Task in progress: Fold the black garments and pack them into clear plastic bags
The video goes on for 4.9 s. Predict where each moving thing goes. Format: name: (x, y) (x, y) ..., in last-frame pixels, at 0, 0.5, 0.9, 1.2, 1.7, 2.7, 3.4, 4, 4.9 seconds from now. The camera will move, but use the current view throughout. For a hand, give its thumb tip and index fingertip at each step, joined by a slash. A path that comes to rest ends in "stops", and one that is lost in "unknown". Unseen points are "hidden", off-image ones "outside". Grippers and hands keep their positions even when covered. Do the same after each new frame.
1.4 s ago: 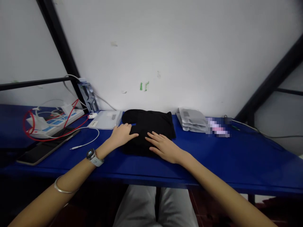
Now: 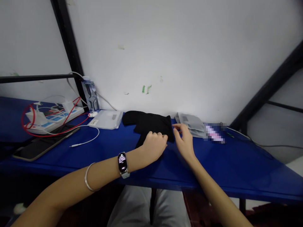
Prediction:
black garment: (159, 146) (147, 147) (145, 155) (147, 152) (150, 147) (149, 127) (147, 130) (144, 127) (145, 130)
clear plastic bag: (107, 119) (106, 119) (106, 119) (110, 119) (137, 122) (131, 122) (133, 120) (130, 122) (137, 125)
left hand: (165, 144)/(162, 141) (121, 119)/(117, 120) (116, 120)/(115, 121) (117, 113)/(115, 115) (141, 129)/(141, 130) (141, 126)/(141, 129) (141, 122)/(142, 126) (140, 119)/(141, 123) (147, 122)/(149, 125)
right hand: (176, 129)/(172, 126) (139, 152)/(140, 135) (137, 176)/(135, 144) (150, 163)/(136, 146) (149, 157)/(146, 137) (151, 133)/(144, 120) (149, 135)/(141, 126) (139, 128)/(137, 120) (141, 130)/(141, 126)

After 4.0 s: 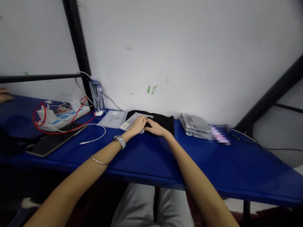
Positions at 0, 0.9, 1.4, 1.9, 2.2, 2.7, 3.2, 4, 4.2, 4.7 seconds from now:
clear plastic bag: (136, 122) (143, 125) (149, 124) (154, 123) stops
left hand: (145, 119)/(146, 123) (152, 122)/(154, 125) unknown
right hand: (144, 128)/(142, 120) (146, 130)/(146, 125) unknown

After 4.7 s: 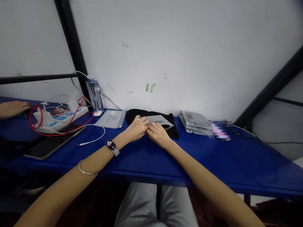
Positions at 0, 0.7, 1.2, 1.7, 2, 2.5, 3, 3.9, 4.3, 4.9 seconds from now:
black garment: (152, 115) (152, 115) (152, 115) (152, 115) (152, 115) (158, 125) (156, 130) (159, 138) (160, 129) (152, 134)
clear plastic bag: (154, 122) (154, 122) (153, 127) (195, 113) (195, 116) (197, 116) stops
left hand: (146, 129)/(145, 131) (137, 122)/(139, 123) (145, 124)/(151, 123) (145, 126)/(148, 120) (146, 130)/(148, 125) (148, 133)/(149, 131) (142, 127)/(143, 126) (132, 117)/(134, 117) (133, 115)/(134, 114) (127, 129)/(123, 128)
right hand: (148, 131)/(148, 133) (172, 126)/(171, 129) (158, 134)/(154, 124) (204, 122)/(196, 110) (207, 128)/(196, 117) (209, 126)/(204, 114) (168, 132)/(164, 130) (175, 121)/(173, 121) (190, 123)/(188, 123) (152, 141)/(147, 133)

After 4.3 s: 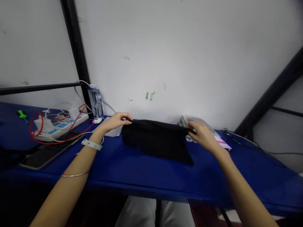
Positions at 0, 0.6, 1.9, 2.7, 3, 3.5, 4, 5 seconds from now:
black garment: (158, 139) (153, 145) (154, 144) (159, 142) (160, 142) (158, 138) (159, 135) (154, 143)
clear plastic bag: (110, 128) (110, 128) (110, 128) (110, 128) (111, 127) (121, 128) (137, 131) (137, 132)
left hand: (132, 123)/(133, 123) (125, 137)/(122, 136) (145, 133)/(139, 133) (163, 125)/(158, 125) (129, 123)/(125, 124) (129, 130)/(128, 131) (145, 135)/(144, 138) (145, 129)/(147, 132)
right hand: (189, 132)/(187, 132) (151, 151)/(145, 141) (161, 137)/(157, 137) (173, 124)/(169, 124) (155, 129)/(154, 125) (147, 142)/(151, 129) (155, 134)/(153, 127) (149, 146)/(145, 136)

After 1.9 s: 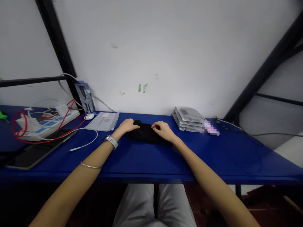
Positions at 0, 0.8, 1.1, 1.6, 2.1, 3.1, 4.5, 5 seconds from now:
black garment: (147, 133) (149, 130) (147, 130) (148, 127) (151, 125) (147, 131) (148, 122) (146, 134)
clear plastic bag: (103, 121) (103, 121) (103, 121) (114, 121) (131, 123) (131, 123) (132, 119) (128, 144)
left hand: (140, 125)/(134, 126) (157, 116)/(152, 116) (123, 116)/(119, 118) (124, 123)/(122, 125) (140, 127)/(139, 130) (140, 122)/(142, 124) (142, 122)/(144, 125) (140, 124)/(141, 126)
right hand: (156, 128)/(152, 128) (167, 115)/(163, 115) (149, 120)/(148, 117) (142, 134)/(145, 121) (150, 125)/(147, 119) (144, 137)/(140, 128) (137, 125)/(134, 120) (140, 148)/(131, 139)

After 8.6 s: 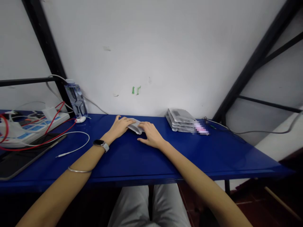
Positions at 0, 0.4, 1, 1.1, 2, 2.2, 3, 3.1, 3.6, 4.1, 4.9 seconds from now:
clear plastic bag: (135, 126) (144, 119) (179, 112) (180, 113) (177, 116) (177, 116) (179, 115) (182, 115) stops
small white plastic piece: (89, 118) (89, 118) (89, 118) (89, 118) (89, 118) (89, 118) (89, 118) (89, 118) hidden hidden (131, 121)
left hand: (129, 125)/(136, 122) (133, 122)/(137, 114) (132, 121)/(135, 116) (133, 122)/(135, 117) (136, 131)/(138, 126) (136, 131)/(138, 126) (135, 128)/(135, 124) (128, 121)/(125, 117) (106, 117)/(99, 118) (102, 118)/(105, 117) (127, 121)/(129, 123)
right hand: (138, 137)/(137, 127) (156, 122)/(150, 116) (192, 119)/(186, 113) (192, 118)/(186, 109) (174, 113)/(174, 112) (174, 114)/(175, 113) (171, 111)/(171, 104) (165, 115)/(162, 109) (155, 126)/(150, 123) (156, 126)/(152, 123) (145, 125)/(144, 122)

